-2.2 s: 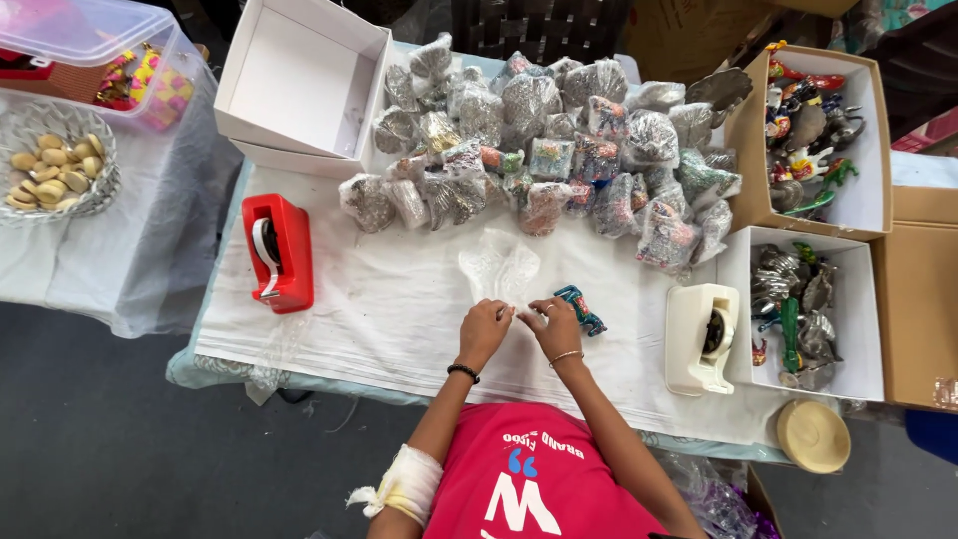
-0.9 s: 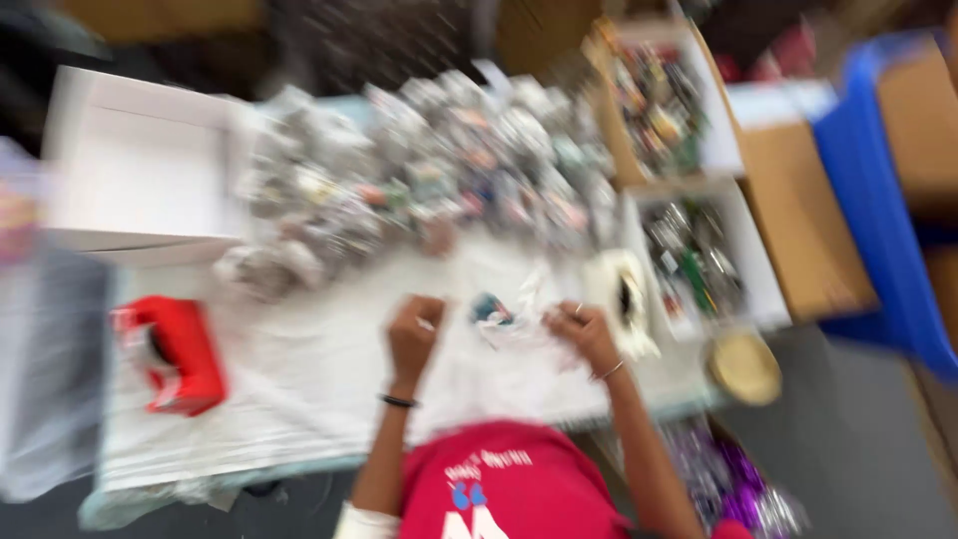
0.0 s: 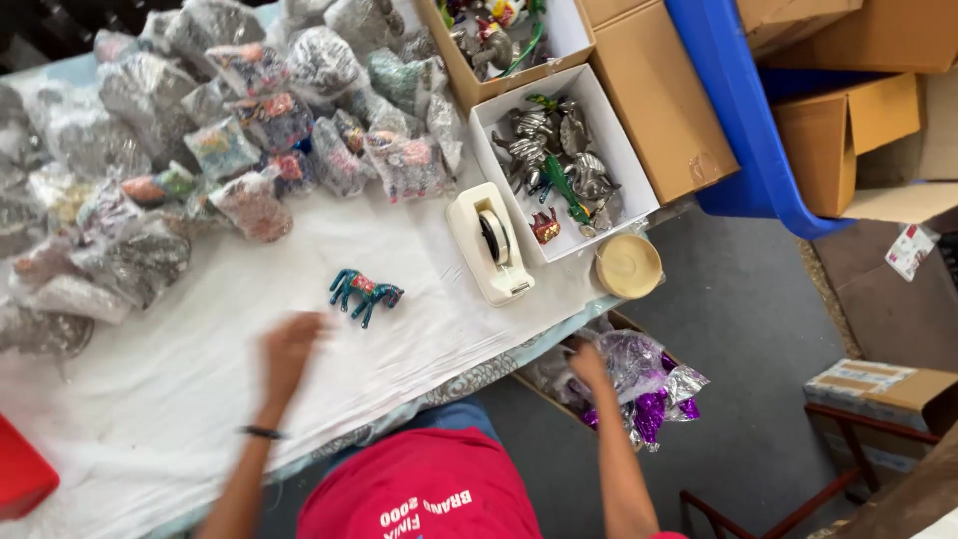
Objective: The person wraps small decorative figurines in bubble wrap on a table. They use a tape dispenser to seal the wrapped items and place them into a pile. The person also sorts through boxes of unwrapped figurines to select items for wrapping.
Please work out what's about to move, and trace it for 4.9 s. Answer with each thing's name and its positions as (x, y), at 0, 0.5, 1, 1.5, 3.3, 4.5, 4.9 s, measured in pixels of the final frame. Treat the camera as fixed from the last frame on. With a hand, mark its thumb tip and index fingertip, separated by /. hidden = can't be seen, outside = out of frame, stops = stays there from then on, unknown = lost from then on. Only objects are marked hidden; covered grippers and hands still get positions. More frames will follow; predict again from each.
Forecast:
teal painted horse figurine: (364, 293) (364, 293) (364, 293) (364, 293) (364, 293) (364, 293) (409, 275)
large bubble wrap sheet: hidden (578, 337) (587, 319) (616, 317) (262, 321) (298, 302) (283, 325)
left hand: (310, 335)/(321, 320) (572, 329)/(572, 326) (521, 305)/(533, 314) (565, 312)/(578, 311) (251, 334)/(236, 305) (254, 362)/(265, 335) (309, 357)/(312, 347)
right hand: (562, 356)/(562, 346) (576, 381)/(596, 345) (547, 354)/(560, 326) (629, 355)/(639, 332) (559, 373)/(573, 348) (353, 223)/(355, 218) (412, 291)/(431, 276)

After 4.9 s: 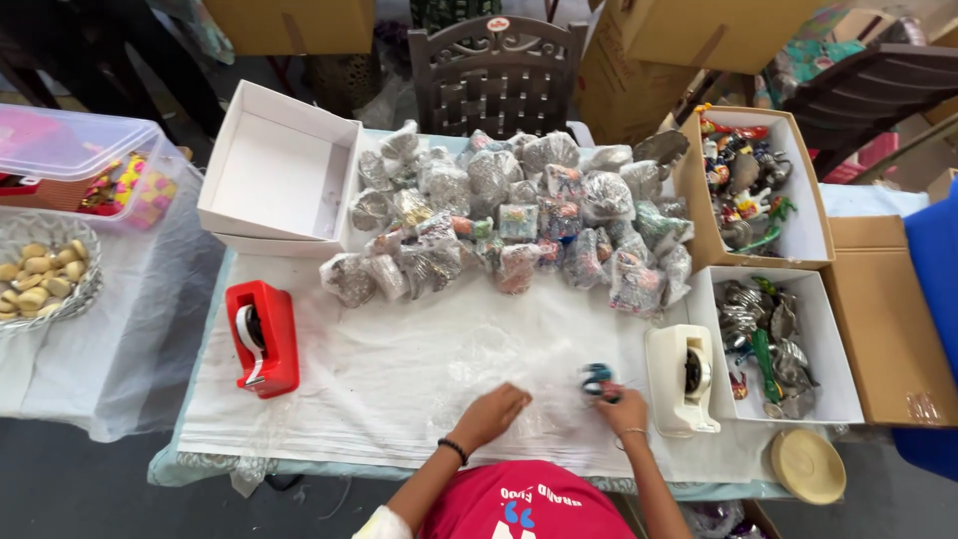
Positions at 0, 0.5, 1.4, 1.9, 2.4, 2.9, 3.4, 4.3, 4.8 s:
large bubble wrap sheet: (516, 374) (509, 367) (509, 383) (512, 375) (488, 368) (484, 372) (500, 375) (488, 372) (484, 370)
left hand: (526, 409)/(527, 402) (488, 323)/(482, 313) (531, 331)/(536, 313) (507, 309)/(503, 288) (533, 321)/(529, 313) (544, 329)/(532, 329) (526, 303)/(531, 296) (463, 347)/(456, 318) (462, 362)/(458, 333)
right hand: (594, 398)/(614, 393) (579, 395)/(569, 401) (568, 352)/(577, 331) (592, 314)/(586, 314) (538, 357)/(546, 335) (538, 354)/(545, 327) (538, 356)/(546, 328) (532, 359)/(542, 326) (513, 345)/(527, 316)

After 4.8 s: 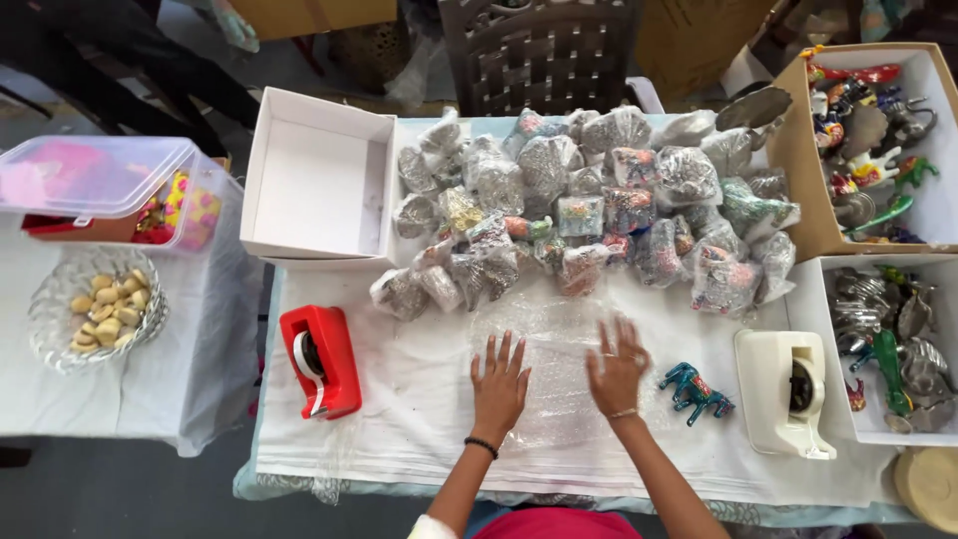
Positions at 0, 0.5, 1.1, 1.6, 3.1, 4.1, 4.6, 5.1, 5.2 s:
teal painted horse figurine: (695, 391) (695, 391) (714, 465) (599, 386) (598, 376) (589, 381) stops
large bubble wrap sheet: (551, 371) (582, 388) (582, 388) (582, 388) (566, 383) (541, 381) (560, 391) (580, 372) (584, 371)
left hand: (529, 373)/(522, 341) (523, 378)/(512, 346) (576, 386)/(569, 356) (548, 389)/(536, 363) (603, 321)/(589, 324) (574, 440)/(580, 458) (550, 421)/(516, 416) (551, 353)/(540, 353) (578, 348)/(570, 342)
right hand: (585, 353)/(599, 321) (659, 363)/(660, 329) (707, 469)/(707, 428) (589, 374)/(608, 364) (578, 403)/(589, 357) (588, 315)/(588, 313) (604, 384)/(587, 381) (597, 413)/(581, 383) (593, 412)/(586, 377)

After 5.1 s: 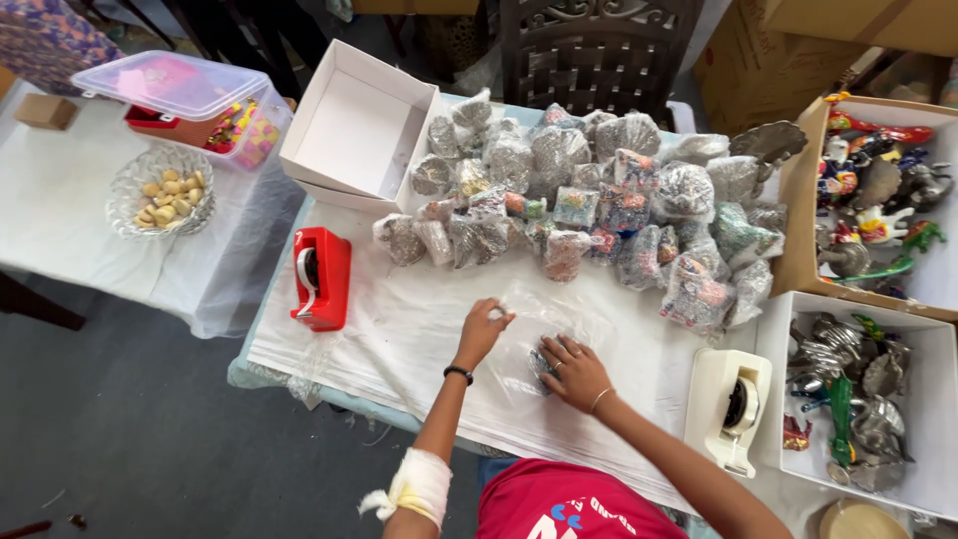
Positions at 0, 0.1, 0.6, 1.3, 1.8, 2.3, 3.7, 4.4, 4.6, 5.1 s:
teal painted horse figurine: (546, 364) (548, 364) (561, 372) (564, 376) (554, 372) hidden (548, 375) (567, 377) stops
large bubble wrap sheet: (542, 347) (545, 346) (561, 370) (560, 375) (555, 368) (557, 358) (556, 374) (578, 377) (577, 371) (570, 380)
left hand: (514, 316)/(505, 315) (537, 315)/(532, 309) (573, 349)/(577, 348) (551, 391)/(550, 376) (534, 399)/(542, 396) (570, 388)/(581, 362) (530, 386)/(549, 359) (543, 390)/(573, 356) (542, 383)/(572, 356) (554, 369)/(565, 365)
right hand: (543, 382)/(536, 352) (540, 380)/(543, 349) (584, 371)/(570, 307) (582, 397)/(589, 379) (582, 395)/(573, 392) (583, 391)/(569, 389) (597, 379)/(585, 364) (621, 353)/(632, 327) (714, 410)/(719, 401) (737, 475)/(724, 474)

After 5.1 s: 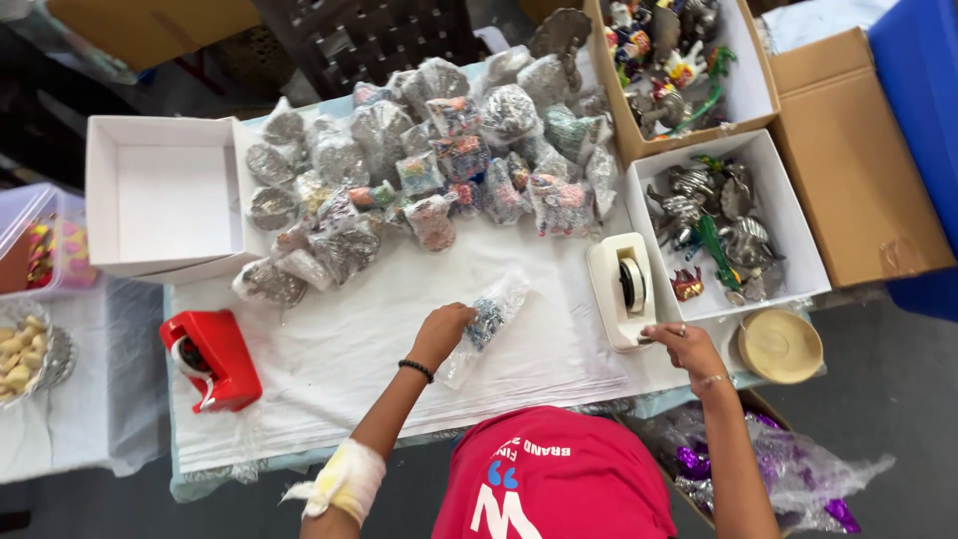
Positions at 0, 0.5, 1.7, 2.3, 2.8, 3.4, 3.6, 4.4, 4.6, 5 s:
large bubble wrap sheet: (485, 325) (474, 329) (473, 330) (489, 309) (477, 326) (465, 323) (470, 320) (471, 322) (479, 330) (480, 307)
left hand: (467, 322)/(475, 314) (464, 321)/(480, 312) (469, 313)/(486, 307) (482, 339)/(491, 316) (436, 334)/(434, 324) (431, 367)/(443, 354) (437, 368)/(450, 367) (453, 387)/(464, 372) (460, 388)/(466, 370) (463, 330)/(453, 320)
right hand: (652, 331)/(645, 335) (662, 389)/(671, 389) (497, 287)/(481, 328) (582, 356)/(566, 354) (498, 349)/(499, 356) (495, 377)/(466, 367) (492, 387)/(462, 381) (503, 382)/(482, 371) (498, 371)/(488, 362) (501, 332)/(511, 320)

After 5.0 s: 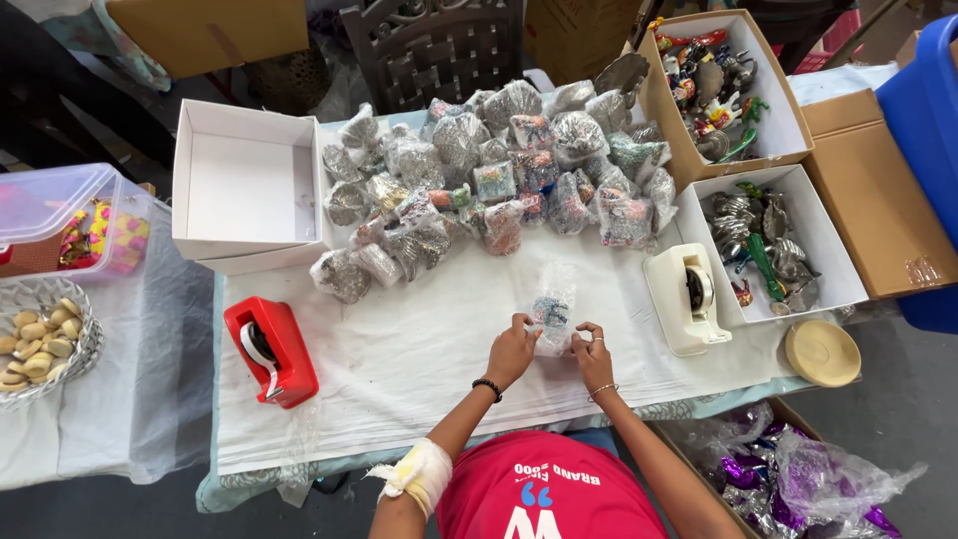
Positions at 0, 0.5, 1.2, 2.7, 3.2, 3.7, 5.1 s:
teal painted horse figurine: (551, 317) (551, 313) (557, 340) hidden hidden hidden hidden
large bubble wrap sheet: (552, 311) (550, 303) (556, 343) (514, 383) (517, 376) (522, 348) (663, 404)
left hand: (540, 330)/(528, 322) (550, 336)/(520, 304) (546, 372)/(536, 318) (514, 381)/(521, 368) (499, 355)/(512, 362) (514, 349)/(520, 345) (652, 415)/(665, 379)
right hand: (570, 337)/(577, 328) (554, 331)/(576, 316) (556, 340)/(563, 327) (519, 392)/(502, 356) (528, 409)/(505, 364) (602, 347)/(601, 336) (704, 381)/(702, 385)

